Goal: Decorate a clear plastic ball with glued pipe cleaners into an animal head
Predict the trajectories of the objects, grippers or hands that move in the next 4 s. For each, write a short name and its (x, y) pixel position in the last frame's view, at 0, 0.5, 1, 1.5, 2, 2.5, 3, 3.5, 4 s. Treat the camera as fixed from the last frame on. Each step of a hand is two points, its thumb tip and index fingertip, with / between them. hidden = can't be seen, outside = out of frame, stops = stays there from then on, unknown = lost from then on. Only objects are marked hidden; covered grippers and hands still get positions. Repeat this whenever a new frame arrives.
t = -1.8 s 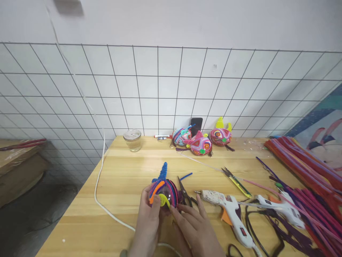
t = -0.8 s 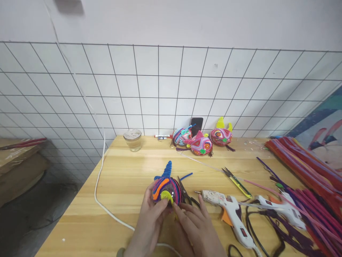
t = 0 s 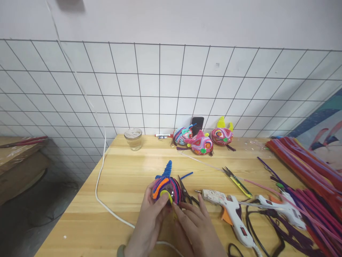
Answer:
pipe cleaner animal head ball with blue ears: (167, 191) (169, 191) (169, 190) (168, 190) (167, 191) (167, 191) (167, 190) (165, 189) (174, 186)
yellow pipe cleaner: (172, 201) (176, 208) (178, 210) (176, 206) (176, 205) (178, 210) (177, 212) (183, 217) (191, 221)
right hand: (182, 222)/(170, 206) (184, 218)/(172, 203) (186, 218)/(173, 202) (185, 219)/(173, 204) (185, 219)/(174, 204) (185, 220)/(172, 198) (184, 224)/(172, 198) (183, 214)/(172, 200) (194, 207)/(184, 194)

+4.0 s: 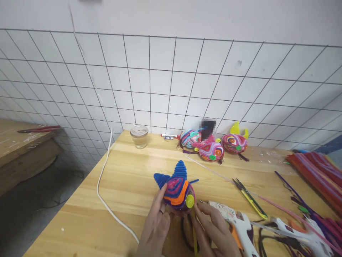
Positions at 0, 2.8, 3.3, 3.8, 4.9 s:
pipe cleaner animal head ball with blue ears: (178, 194) (202, 198) (201, 202) (203, 207) (192, 210)
yellow pipe cleaner: (194, 239) (230, 226) (228, 228) hidden (220, 233)
right hand: (198, 221)/(189, 205) (206, 218)/(221, 200) (200, 219)/(218, 201) (202, 222)/(219, 207) (193, 224)/(202, 202)

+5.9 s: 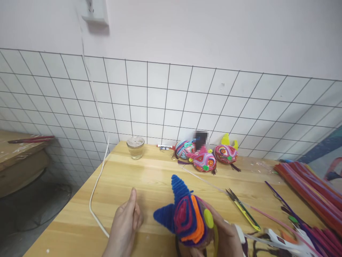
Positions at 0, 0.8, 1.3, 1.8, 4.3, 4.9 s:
pipe cleaner animal head ball with blue ears: (191, 221) (168, 233) (167, 232) (168, 229) (152, 205) (160, 215)
yellow pipe cleaner: (216, 239) hidden hidden hidden (184, 193) (199, 217)
short blue pipe cleaner piece: (187, 193) (187, 193) (187, 193) (187, 193) hidden (187, 223)
left hand: (139, 190)/(139, 215) (172, 236)/(153, 189) (176, 242)/(154, 190) (172, 231)/(151, 190) (153, 210)/(130, 177) (166, 232)/(141, 181)
right hand: (193, 230)/(200, 209) outside/(171, 243) (170, 256)/(172, 239) outside/(171, 239) unknown

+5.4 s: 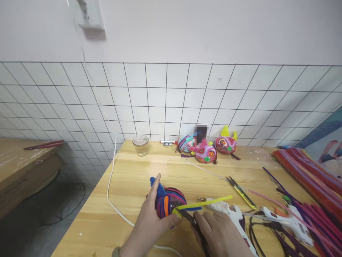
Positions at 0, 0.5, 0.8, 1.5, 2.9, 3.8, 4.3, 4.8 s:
pipe cleaner animal head ball with blue ears: (170, 203) (171, 204) (171, 203) (171, 203) (173, 207) (172, 208) (176, 222) (177, 222)
yellow pipe cleaner: (204, 203) (208, 206) (204, 201) (190, 198) (201, 206) (199, 216) stops
black scissors: (193, 223) (194, 224) (194, 225) (195, 234) (194, 235) hidden hidden hidden
short blue pipe cleaner piece: (194, 209) (194, 212) (193, 213) (187, 221) (177, 236) stops
left hand: (179, 213)/(155, 176) (179, 208)/(156, 177) (179, 210)/(156, 177) (179, 210)/(156, 176) (181, 230)/(166, 180) (170, 218)/(157, 175) (176, 236)/(170, 182) (176, 225)/(172, 183)
right hand: (198, 222)/(193, 221) (205, 230)/(197, 230) (205, 234)/(197, 232) (195, 234)/(191, 239) (202, 241)/(192, 239) unknown

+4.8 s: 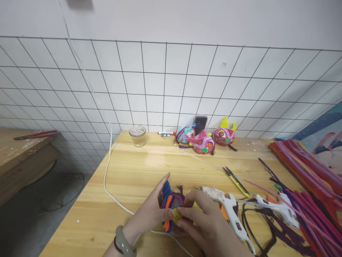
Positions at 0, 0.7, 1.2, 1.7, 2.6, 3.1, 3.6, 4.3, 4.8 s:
pipe cleaner animal head ball with blue ears: (173, 210) (173, 210) (172, 208) (171, 207) (182, 196) (174, 197) (175, 196) (173, 193) (171, 193)
left hand: (172, 213)/(169, 173) (171, 208)/(170, 172) (170, 202)/(166, 170) (167, 200)/(162, 168) (143, 174)/(158, 168) (162, 200)/(178, 190) (163, 197)/(181, 191) (161, 190)/(178, 186) (161, 187)/(177, 184)
right hand: (181, 215)/(177, 215) (180, 214)/(178, 209) (180, 212)/(174, 209) (175, 220)/(170, 204) (196, 213)/(197, 190) (176, 218)/(185, 199) (177, 218)/(183, 192) (178, 209)/(181, 186) (179, 209)/(180, 186)

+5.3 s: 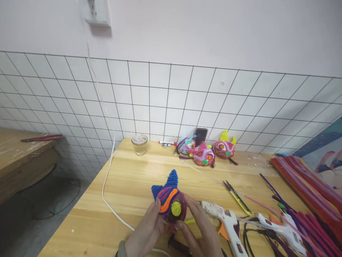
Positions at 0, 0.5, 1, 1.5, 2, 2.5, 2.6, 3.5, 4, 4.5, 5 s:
pipe cleaner animal head ball with blue ears: (172, 204) (172, 203) (171, 203) (151, 185) (149, 185) (167, 198) (168, 199) (173, 202) (173, 199) (166, 201) (170, 204)
yellow pipe cleaner: (189, 221) (182, 223) (176, 225) (171, 226) (177, 228) (197, 208) (198, 203) (199, 202) (189, 212) (195, 229) (192, 238)
left hand: (161, 197)/(177, 198) (163, 199)/(178, 198) (163, 200)/(176, 196) (141, 181)/(153, 181) (139, 181)/(155, 181) (156, 193)/(171, 192) (158, 195)/(173, 192) (164, 193)/(176, 190) (164, 192)/(177, 192) (155, 189)/(170, 190) (161, 192)/(176, 195)
right hand: (181, 221)/(182, 199) (185, 216)/(181, 205) (184, 213)/(179, 206) (184, 223)/(178, 225) (184, 226)/(180, 230) (182, 206)/(183, 201) (181, 208)/(186, 192) (187, 202)/(188, 190) (184, 210)/(180, 214) (186, 218)/(179, 204) (179, 213)/(173, 207)

